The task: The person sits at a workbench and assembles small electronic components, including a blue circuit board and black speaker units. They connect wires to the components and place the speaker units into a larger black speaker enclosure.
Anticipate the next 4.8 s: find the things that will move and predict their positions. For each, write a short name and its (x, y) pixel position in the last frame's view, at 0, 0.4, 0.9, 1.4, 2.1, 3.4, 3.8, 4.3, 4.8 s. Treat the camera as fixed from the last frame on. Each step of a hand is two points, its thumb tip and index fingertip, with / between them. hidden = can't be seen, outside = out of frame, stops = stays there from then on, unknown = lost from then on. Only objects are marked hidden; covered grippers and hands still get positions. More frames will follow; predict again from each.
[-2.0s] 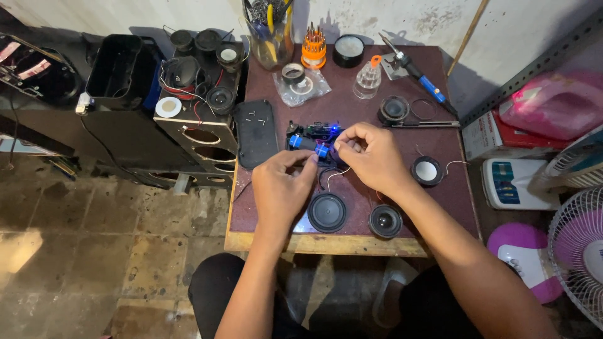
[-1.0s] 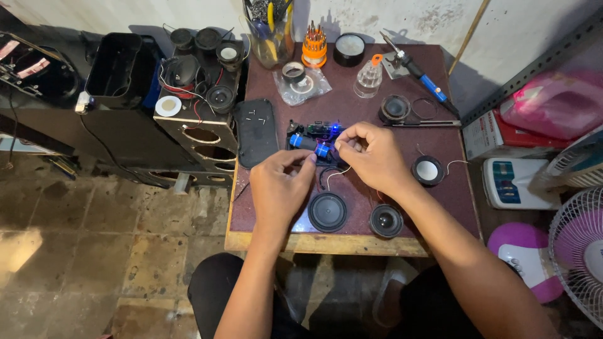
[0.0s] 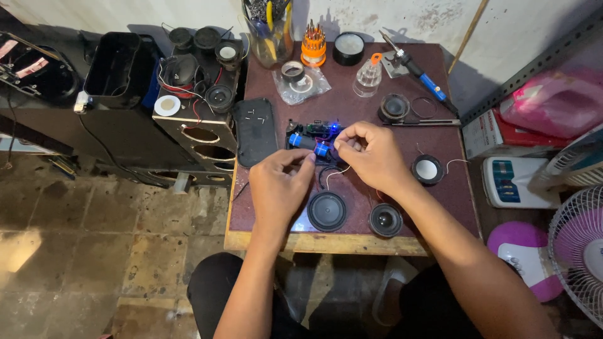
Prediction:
left hand: (309, 158)/(313, 154) (310, 158)/(314, 155) (309, 159)/(313, 155) (309, 158)/(314, 156) (308, 159)/(312, 156) (301, 181)/(304, 171) (306, 184)/(306, 179) (307, 203)/(309, 189) (302, 199)/(302, 185)
right hand: (337, 145)/(339, 144) (338, 145)/(340, 143) (336, 145)/(338, 144) (337, 146)/(338, 144) (337, 146)/(337, 145) (349, 193)/(340, 187) (325, 233)/(327, 194) (326, 235)/(328, 196) (329, 210)/(322, 192)

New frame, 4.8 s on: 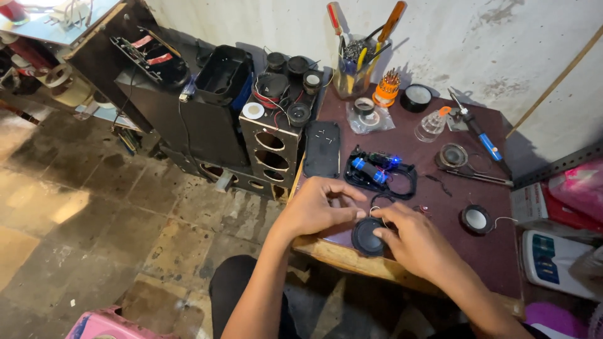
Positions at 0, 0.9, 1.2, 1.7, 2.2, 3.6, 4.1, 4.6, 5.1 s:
flat black round speaker with white wire: (370, 236) (381, 201) (380, 185) (303, 43) (276, 47) (281, 66) stops
small speaker with brass-coloured magnet: (313, 81) (313, 81) (313, 81) (313, 81) (313, 81) (313, 81) (312, 83) (312, 84) (303, 68)
left hand: (364, 214)/(366, 203) (372, 201)/(374, 197) (365, 183)/(359, 185) (272, 130)/(274, 124) (250, 133)/(251, 127) (255, 135)/(255, 129) (259, 135)/(258, 130) stops
right hand: (377, 234)/(373, 216) (405, 206)/(402, 195) (398, 187)/(396, 182) (315, 40)/(314, 44) (280, 36)/(285, 37) (289, 48)/(289, 50) (304, 93)/(316, 86) (311, 95)/(317, 81) (299, 86)/(296, 56)

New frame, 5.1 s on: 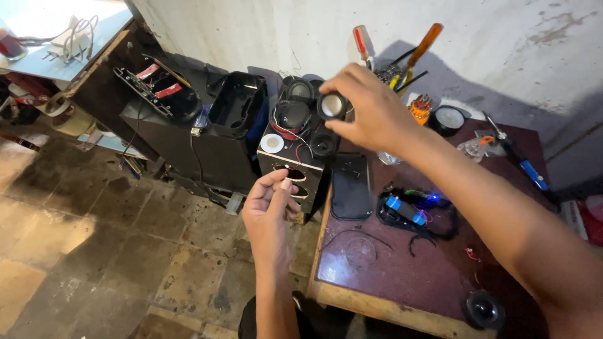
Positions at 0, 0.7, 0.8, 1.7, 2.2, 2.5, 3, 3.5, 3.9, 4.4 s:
small speaker with brass-coloured magnet: (333, 105) (496, 261) (508, 272) (480, 235) (453, 235) (449, 232) (458, 227) (459, 225) (460, 226) (472, 229)
left hand: (287, 183)/(287, 174) (458, 266)/(452, 236) (485, 288)/(479, 259) (420, 230)/(420, 224) (421, 237)/(426, 230) (431, 214)/(441, 205) (432, 212)/(420, 212) (429, 212)/(421, 213) (432, 209)/(434, 207) (432, 205)/(439, 207)
right hand: (329, 125)/(326, 94) (505, 290)/(481, 226) (518, 303)/(493, 235) (459, 250)/(474, 222) (437, 244)/(454, 222) (442, 247)/(454, 217) (455, 243)/(454, 208) (459, 241)/(458, 206) (458, 239)/(456, 205) (472, 247)/(471, 211)

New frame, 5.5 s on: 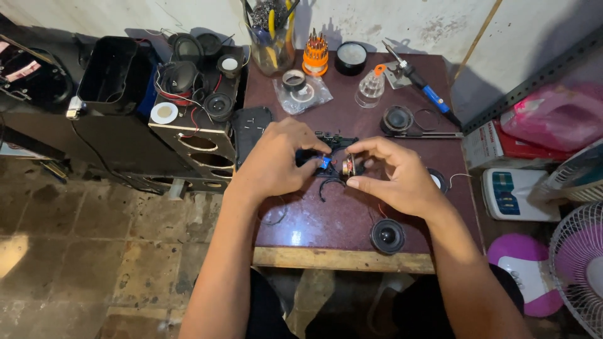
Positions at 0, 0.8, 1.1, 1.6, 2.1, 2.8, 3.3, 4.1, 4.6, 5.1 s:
small speaker with brass-coloured magnet: (352, 166) (342, 163) (341, 160) (338, 162) (337, 161) (338, 160) (337, 160) (340, 158) (339, 148) (341, 148)
left hand: (318, 161)/(327, 152) (324, 152)/(327, 146) (324, 154)/(329, 147) (323, 155)/(329, 148) (324, 155)/(331, 148) (325, 152)/(331, 145) (324, 151)/(330, 146) (324, 150)/(336, 147) stops
right hand: (350, 184)/(349, 147) (341, 179)/(339, 148) (341, 177)/(340, 146) (336, 175)/(335, 145) (336, 174)/(334, 149) (337, 174)/(335, 146) (335, 173)/(333, 147) (339, 171)/(339, 146) (334, 159)/(338, 135) (334, 158)/(339, 133)

